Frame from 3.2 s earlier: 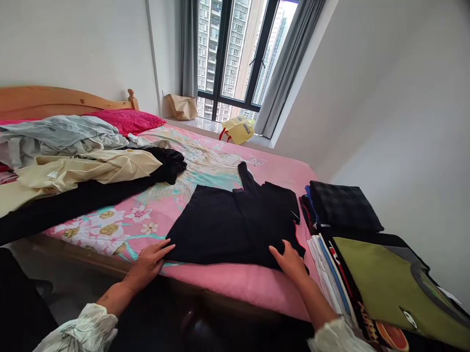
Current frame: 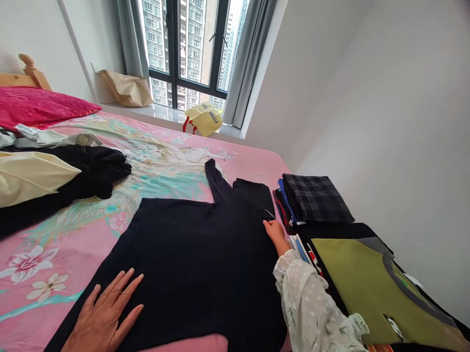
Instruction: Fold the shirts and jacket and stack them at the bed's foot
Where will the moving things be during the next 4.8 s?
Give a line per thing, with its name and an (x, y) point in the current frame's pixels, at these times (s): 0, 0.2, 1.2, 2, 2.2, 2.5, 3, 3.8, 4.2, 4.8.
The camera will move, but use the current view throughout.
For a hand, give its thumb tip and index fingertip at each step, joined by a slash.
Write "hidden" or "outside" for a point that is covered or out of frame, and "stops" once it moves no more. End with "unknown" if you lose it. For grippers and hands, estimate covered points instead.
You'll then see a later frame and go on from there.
black long-sleeve shirt with red collar trim: (195, 269) (198, 266) (196, 254) (199, 249) (193, 249) (196, 252) (193, 256) (197, 260) stops
left hand: (137, 307)/(145, 277) (135, 308)/(144, 277) (156, 200)/(153, 201) (170, 219)/(174, 209) (170, 219)/(173, 209) (163, 211)/(159, 199) (153, 197)/(154, 194) (180, 253)/(186, 234) (160, 275)/(163, 251) (182, 307)/(190, 276)

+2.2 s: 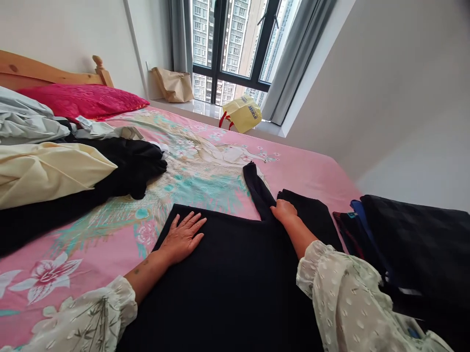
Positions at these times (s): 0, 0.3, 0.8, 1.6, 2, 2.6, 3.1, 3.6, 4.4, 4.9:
black long-sleeve shirt with red collar trim: (228, 286) (232, 293) (228, 298) (236, 318) (241, 318) stops
left hand: (202, 233)/(206, 219) (195, 221)/(192, 204) (186, 201)/(186, 197) (214, 302)/(223, 268) (184, 332)/(191, 287) outside outside/(256, 349) outside/(258, 319) (201, 234)/(197, 216) (208, 262)/(205, 236)

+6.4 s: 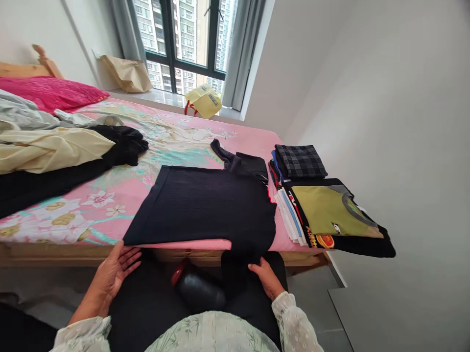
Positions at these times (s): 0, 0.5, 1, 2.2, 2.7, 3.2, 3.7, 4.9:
black long-sleeve shirt with red collar trim: (208, 203) (210, 202) hidden (210, 204) (211, 203) (210, 205) (209, 205) (209, 192)
left hand: (125, 244)/(134, 246) (136, 240)/(135, 243) (184, 266)/(186, 264) (240, 333)/(236, 340) (234, 339)/(219, 338) (241, 293)/(252, 283) (161, 251)/(162, 240) (143, 198)/(141, 198)

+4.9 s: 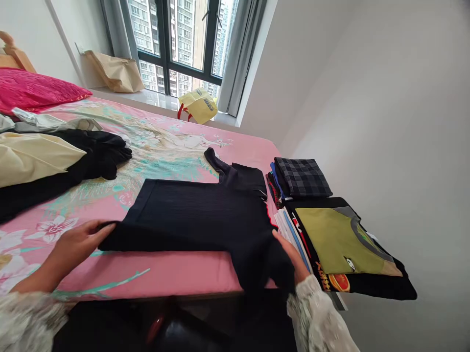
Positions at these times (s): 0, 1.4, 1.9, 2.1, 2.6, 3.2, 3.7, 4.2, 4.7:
black long-sleeve shirt with red collar trim: (202, 217) (207, 215) (205, 214) (205, 214) (203, 212) (203, 206) (208, 216) (209, 214) (205, 215)
left hand: (115, 230)/(115, 228) (133, 214)/(132, 215) (130, 215)/(128, 217) unknown
right hand: (271, 232)/(266, 237) (271, 236)/(272, 238) (271, 237)/(272, 241) (268, 237)/(269, 241) (266, 241)/(270, 243) (272, 242)/(272, 235) (274, 240)/(273, 241) (232, 224)/(226, 222) (224, 222)/(225, 223)

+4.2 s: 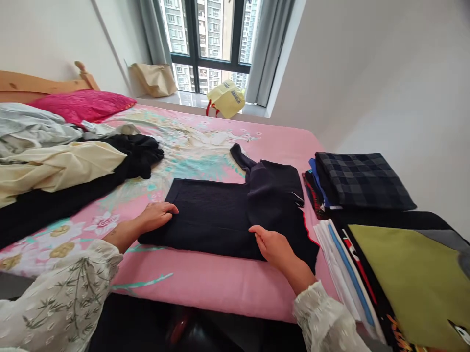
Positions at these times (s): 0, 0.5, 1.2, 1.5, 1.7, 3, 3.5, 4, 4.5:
left hand: (168, 216)/(178, 214) (167, 219)/(165, 215) (175, 243)/(185, 228) (186, 256)/(190, 234) (206, 219)/(207, 218) (243, 151)/(250, 154) (159, 253)/(176, 252) (153, 244)/(170, 235) (160, 238)/(177, 229)
right hand: (258, 235)/(250, 231) (248, 230)/(250, 230) (222, 258)/(222, 240) (240, 256)/(238, 241) (254, 244)/(251, 235) (253, 243)/(251, 228) (251, 248)/(249, 243) (251, 248)/(250, 245) (254, 252)/(259, 246)

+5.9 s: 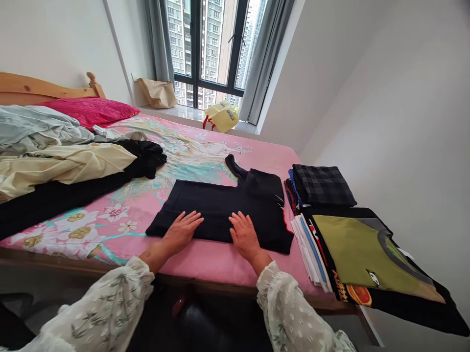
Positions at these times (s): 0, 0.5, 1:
left hand: (192, 228)/(202, 220) (177, 218)/(181, 213) (175, 213)/(176, 211)
right hand: (235, 229)/(232, 220) (255, 230)/(253, 223) (266, 230)/(267, 230)

